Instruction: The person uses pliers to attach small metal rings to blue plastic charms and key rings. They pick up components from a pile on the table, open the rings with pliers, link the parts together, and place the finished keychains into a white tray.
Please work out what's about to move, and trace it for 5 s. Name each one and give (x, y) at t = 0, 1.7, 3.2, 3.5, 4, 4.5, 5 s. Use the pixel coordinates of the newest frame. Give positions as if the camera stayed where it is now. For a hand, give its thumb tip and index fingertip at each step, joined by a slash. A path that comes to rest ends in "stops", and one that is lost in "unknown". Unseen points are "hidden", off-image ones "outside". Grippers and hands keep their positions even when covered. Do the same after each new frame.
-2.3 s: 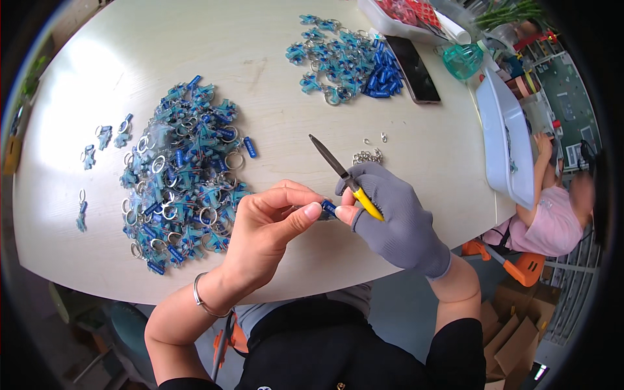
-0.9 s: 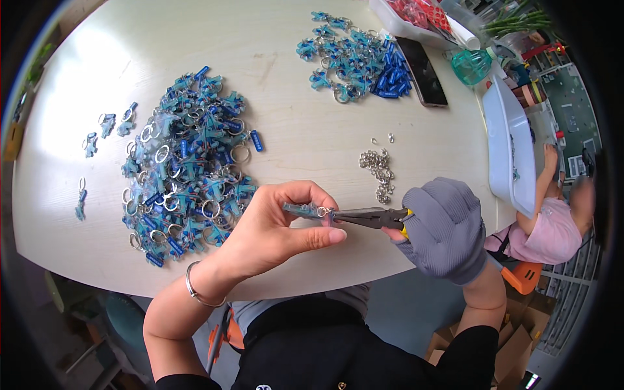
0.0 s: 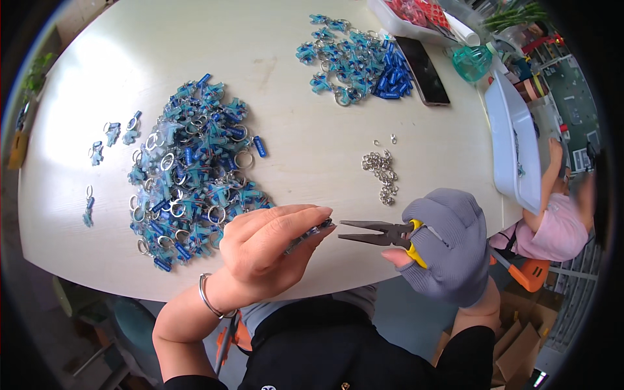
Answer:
yellow-handled pliers: (394, 235) (372, 244) (433, 172) (428, 163) (378, 126) (361, 162) (342, 199)
blue airplane charm keychain: (307, 235) (312, 235) hidden hidden (236, 138) stops
blue cylindrical tag: (325, 224) hidden hidden hidden (253, 131) stops
blue airplane charm keychain: (320, 83) (320, 83) (320, 83) (329, 82) (326, 159) (311, 203) (315, 220)
blue airplane charm keychain: (343, 96) (343, 96) (343, 96) (348, 98) (347, 108) stops
small metal jump ring: hidden hidden hidden hidden hidden (349, 192) (337, 217)
left hand: (320, 228)/(325, 210) (299, 225)/(322, 210) (300, 100)/(291, 77) (330, 90)/(319, 79) (338, 165)/(335, 157) (325, 216)/(328, 183) (323, 231)/(324, 200)
right hand: (392, 255)/(415, 238) (370, 255)/(388, 248) (420, 183)/(428, 188) (416, 177)/(422, 179) (375, 144)/(385, 141) (361, 193)/(364, 185) (347, 221)/(356, 202)

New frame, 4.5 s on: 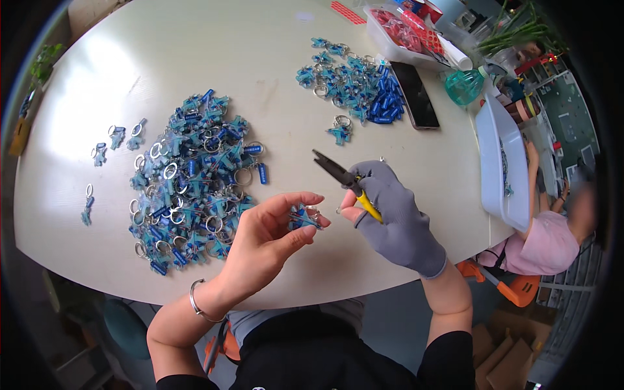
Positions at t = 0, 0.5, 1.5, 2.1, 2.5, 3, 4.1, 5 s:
yellow-handled pliers: (351, 182) (332, 215) (338, 215) (325, 221) (342, 211) (355, 220) (382, 96) (390, 118)
blue airplane charm keychain: (303, 217) (307, 233) (302, 236) (306, 241) (303, 233) (312, 245) (307, 228) (307, 228)
small metal jump ring: (338, 210) (327, 232) (326, 238) (325, 240) (325, 235) (330, 242) (327, 232) (330, 231)
left hand: (316, 230)/(319, 201) (313, 245)/(315, 216) (323, 252)/(324, 219) (327, 256)/(331, 231) (325, 244)/(326, 228) (322, 252)/(323, 239) (321, 238)/(320, 234) (322, 236)/(321, 234)
right hand: (349, 211)/(352, 203) (336, 235)/(345, 219) (331, 237)/(344, 222) (333, 236)/(339, 217) (334, 234)/(345, 221) (337, 242)/(344, 229) (374, 118)/(385, 110) (387, 137)/(396, 131)

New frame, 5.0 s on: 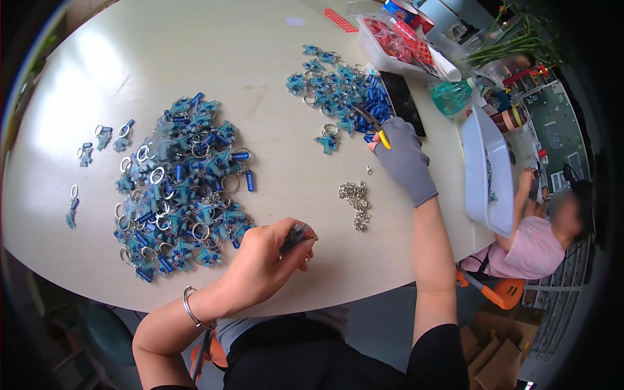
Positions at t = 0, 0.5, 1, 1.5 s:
yellow-handled pliers: (376, 127) (323, 214) stops
blue cylindrical tag: (371, 144) (317, 243) stops
right hand: (373, 146)/(382, 140) (331, 245)/(336, 235) (329, 242)/(337, 234) (323, 245)/(334, 238)

